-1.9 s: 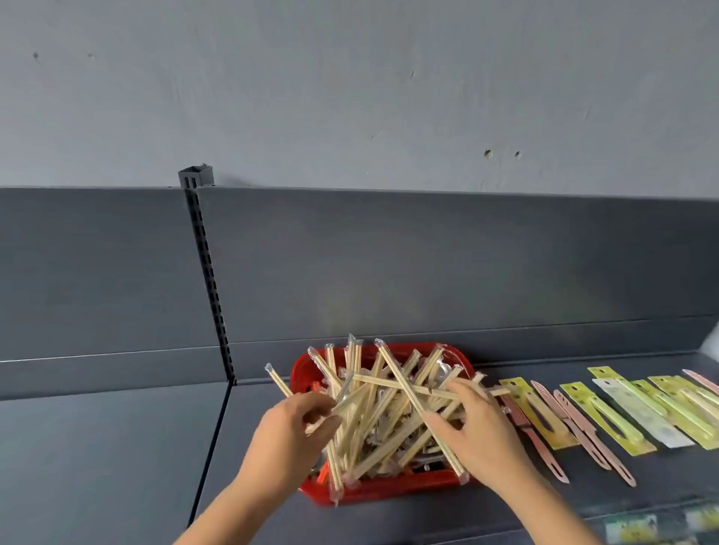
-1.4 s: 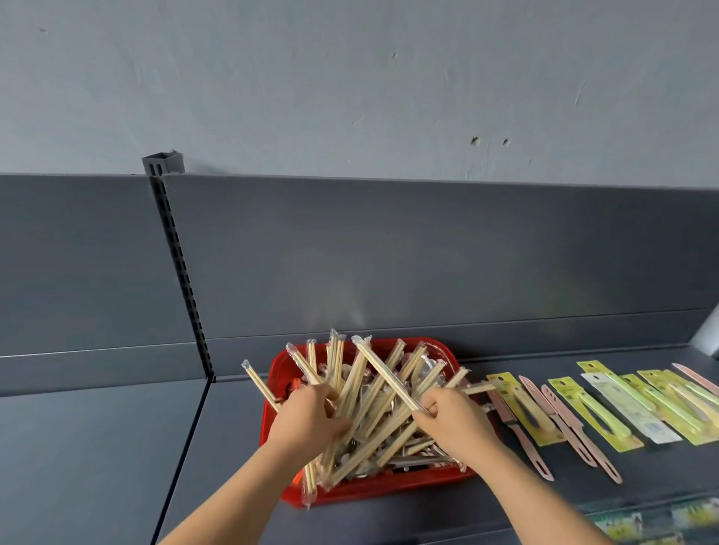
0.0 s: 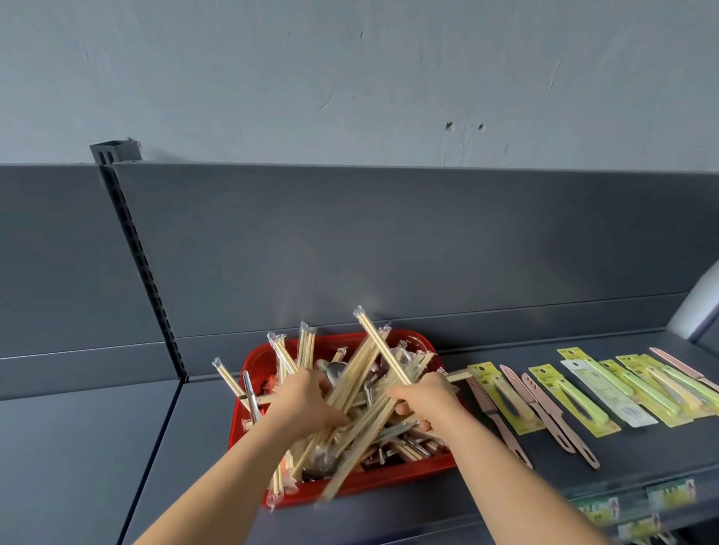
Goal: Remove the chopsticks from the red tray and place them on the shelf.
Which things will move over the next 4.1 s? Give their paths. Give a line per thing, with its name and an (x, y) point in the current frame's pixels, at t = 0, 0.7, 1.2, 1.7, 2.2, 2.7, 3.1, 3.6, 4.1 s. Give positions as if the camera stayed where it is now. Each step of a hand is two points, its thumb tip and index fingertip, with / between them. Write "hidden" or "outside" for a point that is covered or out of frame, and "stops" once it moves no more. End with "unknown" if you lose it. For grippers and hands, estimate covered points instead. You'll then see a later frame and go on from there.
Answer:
bunch of wrapped chopsticks: (337, 399) (291, 336) outside outside outside outside outside outside hidden
bunch of wrapped chopsticks: (390, 399) (378, 352) (55, 427) outside outside outside outside outside hidden
left hand: (345, 416)/(328, 399) (308, 356)/(307, 356) outside outside outside outside outside outside outside
right hand: (390, 392)/(402, 397) (373, 325)/(382, 347) (79, 394)/(105, 414) outside outside outside outside outside outside

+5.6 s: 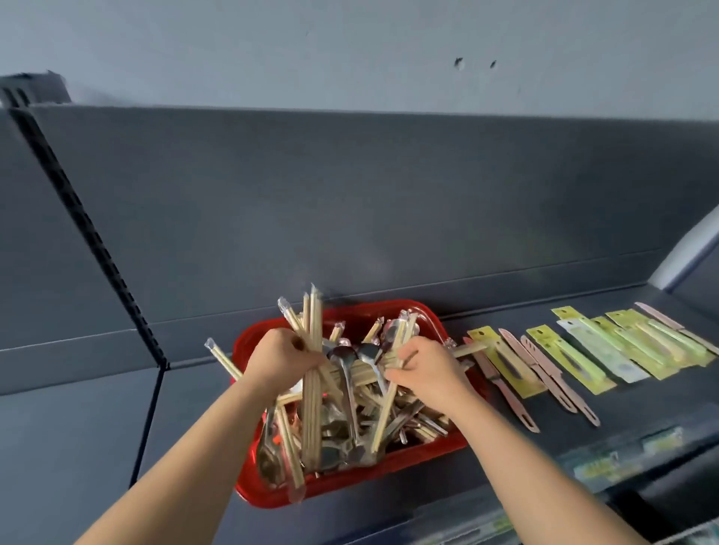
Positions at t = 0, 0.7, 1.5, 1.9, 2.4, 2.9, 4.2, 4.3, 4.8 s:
bunch of wrapped chopsticks: (311, 376) (318, 384) (356, 401) (360, 415) (332, 439) (338, 429) hidden hidden hidden
bunch of wrapped chopsticks: (393, 382) (445, 328) (460, 363) (472, 372) (455, 400) (539, 377) outside outside outside
left hand: (324, 357)/(316, 359) (357, 357)/(338, 355) (402, 392)/(368, 379) (419, 422)/(377, 383) (368, 435)/(347, 408) (373, 388)/(358, 391) unknown
right hand: (383, 371)/(396, 359) (438, 343)/(443, 343) (472, 396)/(487, 378) (477, 395)/(491, 386) (472, 430)/(487, 425) (562, 398)/(577, 422) outside outside outside

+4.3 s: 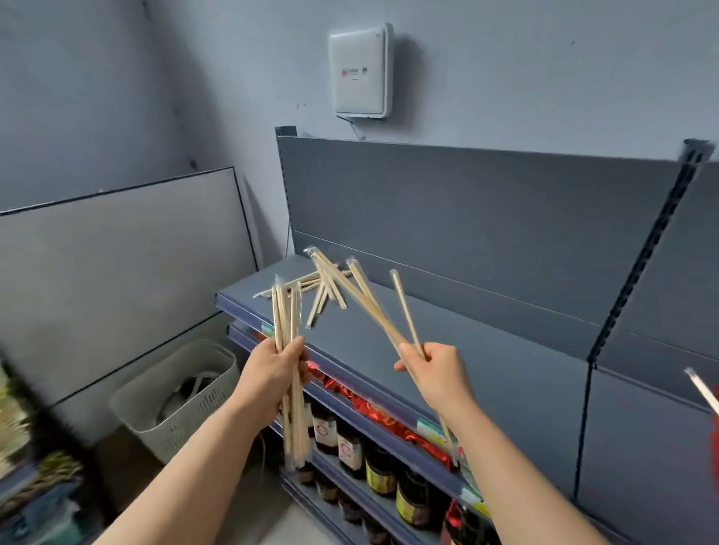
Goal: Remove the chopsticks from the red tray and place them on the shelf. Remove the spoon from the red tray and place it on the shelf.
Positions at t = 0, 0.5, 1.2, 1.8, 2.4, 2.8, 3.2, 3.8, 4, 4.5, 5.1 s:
bunch of wrapped chopsticks: (290, 369) (264, 303) (287, 282) (286, 284) hidden hidden hidden hidden hidden hidden hidden
bunch of wrapped chopsticks: (393, 334) (332, 294) (324, 281) (326, 290) stops
left hand: (301, 335)/(305, 351) (274, 285)/(275, 292) (302, 275)/(290, 280) (303, 271)/(307, 265) (393, 330)/(400, 329) (568, 425)/(574, 426) outside outside outside outside outside
right hand: (404, 344)/(399, 368) (337, 299)/(337, 316) (323, 286)/(322, 291) (353, 290)/(351, 294) (493, 463)/(504, 466) outside outside outside outside outside outside

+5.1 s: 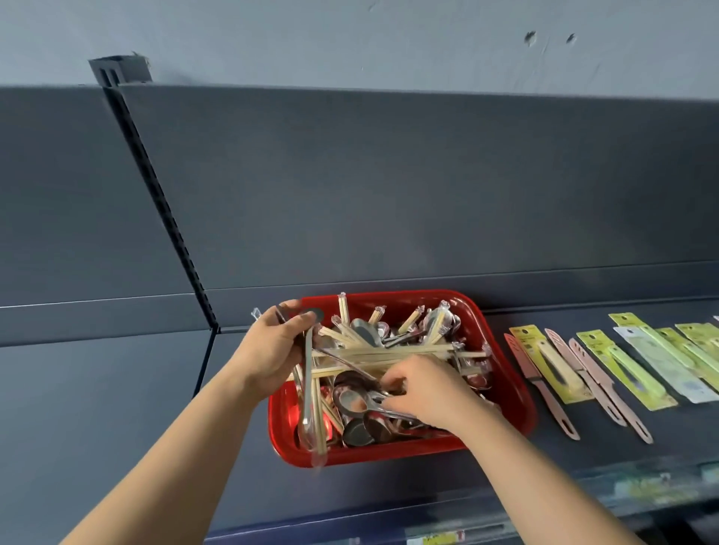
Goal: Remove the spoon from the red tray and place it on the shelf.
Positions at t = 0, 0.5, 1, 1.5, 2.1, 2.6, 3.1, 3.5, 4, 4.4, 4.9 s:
bunch of metal spoons: (311, 360) (298, 360) (334, 331) (300, 406) (303, 432) (296, 413) (118, 364) outside (32, 426) (45, 422) (45, 422)
bunch of metal spoons: (388, 410) (390, 364) (386, 341) (402, 391) (400, 392) (399, 373) (294, 335) (140, 392) (123, 411) (123, 402) (123, 402)
left hand: (313, 319)/(310, 306) (309, 322)/(316, 302) (347, 307)/(348, 299) (339, 362)/(331, 359) (346, 416)/(338, 401) (318, 381)/(308, 372) (148, 313)/(141, 317) (63, 379)/(48, 379) (80, 381)/(74, 378) (84, 346)/(85, 329) (290, 318)/(294, 308)
right hand: (382, 398)/(378, 379) (394, 357)/(387, 363) (366, 349)/(365, 352) (391, 420)/(400, 410) (381, 423)/(400, 407) (376, 389)/(393, 382) (268, 311)/(287, 312) (143, 359)/(149, 373) (127, 377)/(143, 392) (155, 359)/(184, 347) (404, 315)/(398, 316)

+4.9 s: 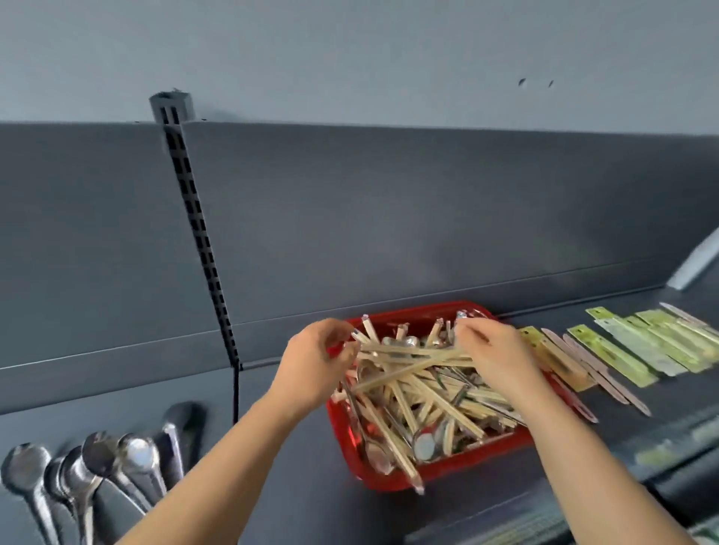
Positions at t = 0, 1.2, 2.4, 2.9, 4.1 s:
bunch of wrapped chopsticks: hidden (376, 295) (306, 299) (396, 314) (437, 313)
bunch of wrapped chopsticks: (416, 388) (444, 370) (424, 368) (492, 316) (562, 318)
left hand: (354, 342)/(353, 332) (359, 312)/(350, 332) (307, 307)/(302, 324) (404, 299)/(383, 315) (439, 300)/(432, 314)
right hand: (460, 327)/(450, 329) (424, 349)/(427, 358) (384, 375)/(407, 363) (451, 304)/(459, 315) (499, 282)/(507, 300)

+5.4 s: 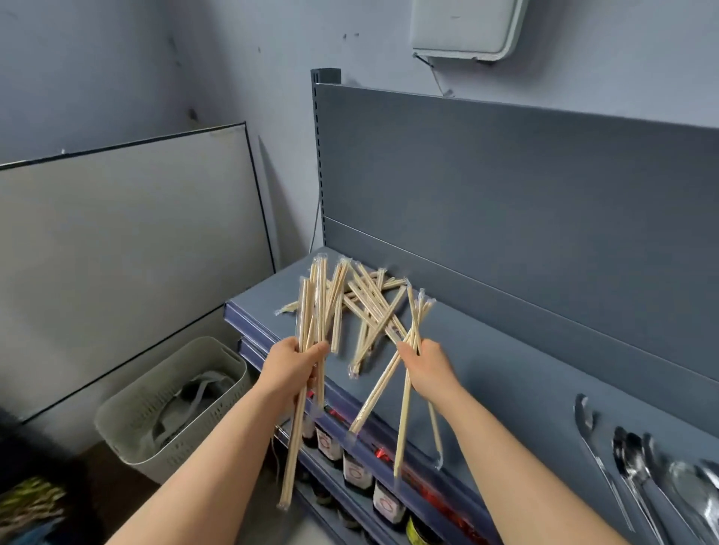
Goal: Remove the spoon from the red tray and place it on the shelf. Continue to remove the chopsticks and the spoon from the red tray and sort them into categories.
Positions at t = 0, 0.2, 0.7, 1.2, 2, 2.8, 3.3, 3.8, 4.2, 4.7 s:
bunch of wrapped chopsticks: (306, 360) (304, 322) (315, 276) (312, 285) (317, 296) hidden hidden hidden hidden hidden
bunch of wrapped chopsticks: (407, 371) (385, 326) (374, 300) (361, 309) (360, 317) hidden hidden hidden hidden hidden
left hand: (325, 341)/(315, 357) (319, 307)/(313, 319) (326, 278)/(322, 280) (320, 286)/(312, 290) (450, 431)/(458, 433) outside outside outside outside outside
right hand: (400, 342)/(407, 361) (383, 309)/(385, 323) (393, 297)/(393, 300) (401, 322)/(424, 320) outside unknown

